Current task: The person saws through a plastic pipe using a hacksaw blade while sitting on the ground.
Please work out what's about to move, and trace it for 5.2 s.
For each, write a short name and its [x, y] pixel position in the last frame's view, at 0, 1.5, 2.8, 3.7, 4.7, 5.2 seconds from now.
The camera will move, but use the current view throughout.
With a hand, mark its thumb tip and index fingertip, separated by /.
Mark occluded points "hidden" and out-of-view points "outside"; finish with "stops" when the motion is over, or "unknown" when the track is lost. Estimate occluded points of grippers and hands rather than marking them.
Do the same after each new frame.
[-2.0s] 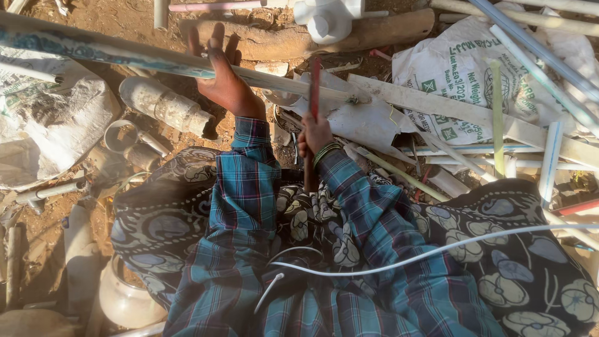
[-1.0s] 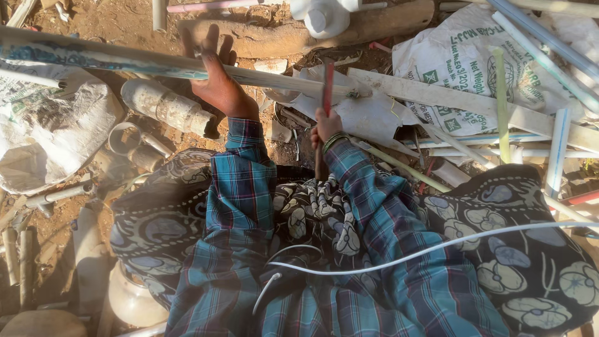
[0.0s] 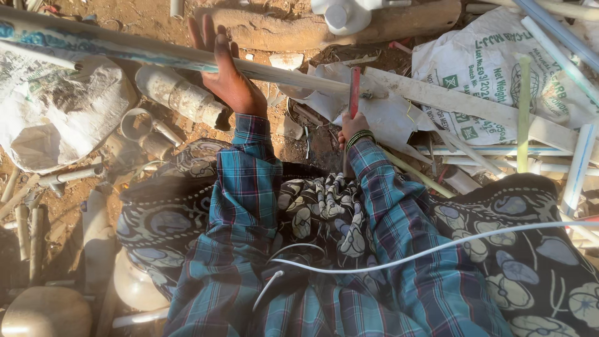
long grey plastic pipe with blue markings: [178, 56] [178, 54] [177, 51] [175, 53] [177, 44] [181, 41]
red hacksaw blade with brown handle: [353, 110] [355, 110] [274, 92] [343, 111] [359, 114] [354, 108]
left hand: [222, 38]/[187, 20] [214, 35]/[178, 16] [202, 40]/[198, 35] [195, 56]/[200, 39] [194, 57]/[203, 32] [197, 51]/[200, 28]
right hand: [341, 107]/[343, 113] [347, 112]/[349, 119] [271, 108]/[282, 107] [335, 109]/[336, 115] [347, 112]/[348, 119] [344, 110]/[346, 117]

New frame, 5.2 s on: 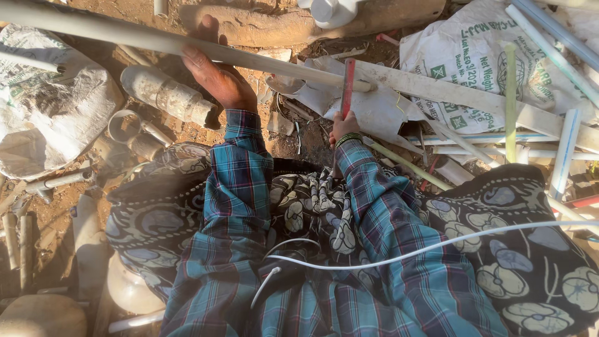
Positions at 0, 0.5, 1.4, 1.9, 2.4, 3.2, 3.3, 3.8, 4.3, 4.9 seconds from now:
long grey plastic pipe with blue markings: [170, 43] [170, 37] [182, 37] [227, 38] [226, 50] [197, 50] [199, 48] [185, 51] [177, 51] [188, 48]
red hacksaw blade with brown handle: [345, 108] [341, 103] [320, 97] [310, 93] [303, 87] [326, 109] [294, 94] [266, 84] [281, 82] [301, 94]
left hand: [186, 53]/[189, 30] [195, 40]/[186, 27] [209, 36]/[193, 24] [223, 40]/[210, 23] [217, 40]/[216, 25] [205, 42]/[205, 28] [200, 37]/[201, 26] [211, 38]/[222, 29] [212, 44]/[208, 22] [207, 40]/[207, 34]
right hand: [336, 110]/[338, 117] [332, 106]/[335, 112] [313, 104]/[316, 107] [301, 102]/[305, 102] [297, 99]/[301, 99] [316, 112]/[318, 117] [288, 111]/[294, 114] [273, 107]/[276, 105] [277, 104]/[279, 110] [295, 108]/[299, 106]

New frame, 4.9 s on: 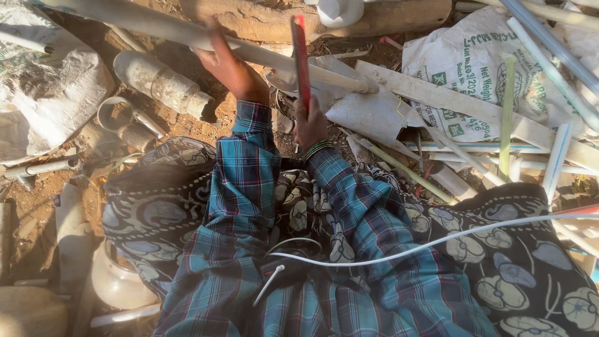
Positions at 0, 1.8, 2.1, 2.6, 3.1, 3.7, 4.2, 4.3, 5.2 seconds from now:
long grey plastic pipe with blue markings: [192, 36] hidden hidden [211, 41] [190, 42] [182, 52] [181, 40] [186, 40] [185, 36]
red hacksaw blade with brown handle: [304, 89] [346, 107] [316, 99] [329, 95] [326, 94] [351, 102] [364, 103] [321, 91] [359, 109]
right hand: [298, 103]/[301, 101] [338, 112]/[341, 119] [332, 112]/[342, 107] [324, 104]/[328, 106] [320, 104]/[324, 106] [339, 105]/[340, 110] [350, 106]/[350, 112] [317, 102]/[317, 107] [347, 111]/[349, 115]

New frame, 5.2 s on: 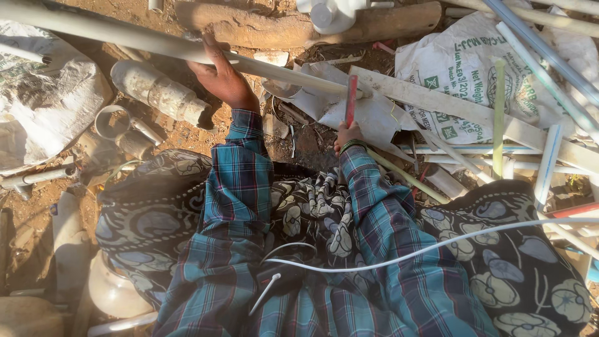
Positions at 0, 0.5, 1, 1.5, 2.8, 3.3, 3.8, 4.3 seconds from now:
long grey plastic pipe with blue markings: [173, 47] [177, 48] [179, 49] [180, 41] [195, 41] [238, 45] [224, 45] [220, 43]
red hacksaw blade with brown handle: [349, 115] [347, 114] [334, 108] [331, 106] [278, 87] [298, 89] [291, 89] [287, 88]
left hand: [209, 43]/[206, 38] [204, 49]/[199, 39] [209, 45]/[200, 41] [219, 40]/[205, 34] [231, 34]/[203, 32] [242, 33]/[232, 28] [238, 37]/[230, 35] [241, 39]/[236, 44]
right hand: [337, 118]/[339, 122] [338, 120]/[340, 122] [328, 115]/[330, 119] [324, 113]/[325, 115] [286, 104]/[290, 103] [298, 103]/[298, 107] [289, 107]/[293, 111] [289, 106]/[292, 105]

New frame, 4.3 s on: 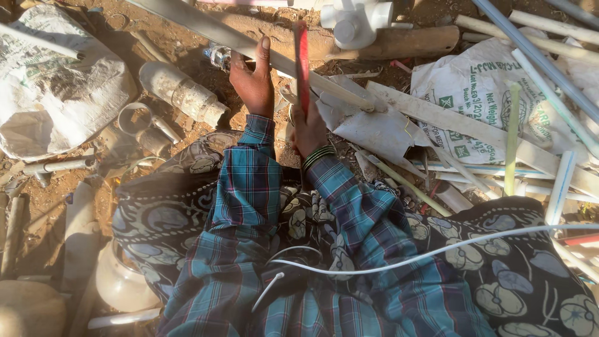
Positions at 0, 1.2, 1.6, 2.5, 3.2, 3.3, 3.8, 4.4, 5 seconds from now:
long grey plastic pipe with blue markings: [243, 44] [207, 41] [206, 38] [222, 42] [218, 42] [210, 39] [200, 43] [201, 45] [235, 44]
red hacksaw blade with brown handle: [303, 92] [321, 95] [310, 85] [301, 78] [304, 83] [363, 114] [321, 93] [354, 115] [355, 119]
left hand: [264, 41]/[258, 46] [242, 42]/[244, 43] [250, 47]/[247, 43] [255, 45]/[255, 46] [248, 50]/[248, 44] [245, 48]/[249, 39] [245, 40]/[238, 39] [246, 46]/[242, 46] [253, 49]/[248, 39]
right hand: [304, 109]/[307, 109] [314, 105]/[318, 105] [307, 99]/[307, 102] [311, 99]/[313, 99] [312, 99]/[314, 100] [360, 120]/[360, 122] [318, 105]/[324, 102] [347, 121]/[347, 124] [345, 114]/[341, 121]

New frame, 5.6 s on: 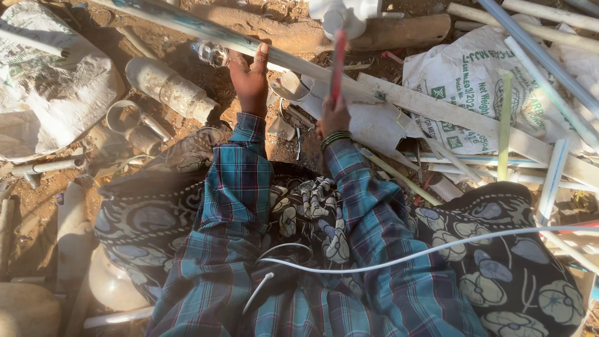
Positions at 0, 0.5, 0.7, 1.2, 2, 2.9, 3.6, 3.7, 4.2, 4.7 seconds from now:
long grey plastic pipe with blue markings: [229, 39] [218, 45] [233, 46] [246, 49] [212, 48] [192, 48] [302, 63] [308, 55] [289, 56] [204, 61]
red hacksaw blade with brown handle: [334, 94] [323, 93] [303, 83] [298, 80] [356, 115] [369, 118] [393, 102] [395, 97] [373, 131] [371, 102]
left hand: [262, 46]/[252, 38] [238, 44]/[237, 37] [241, 45]/[241, 39] [245, 47]/[247, 40] [241, 47]/[232, 41] [247, 49]/[233, 50] [291, 34]/[279, 30] [296, 31]/[284, 27] [297, 43]/[285, 16] [288, 63]/[270, 12]
right hand: [327, 99]/[324, 104] [319, 103]/[321, 101] [307, 98]/[310, 99] [303, 94]/[306, 96] [346, 113]/[345, 117] [359, 122]/[359, 127] [389, 105]/[384, 106] [391, 109]/[384, 112] [367, 135]/[363, 132] [372, 118]/[363, 132]

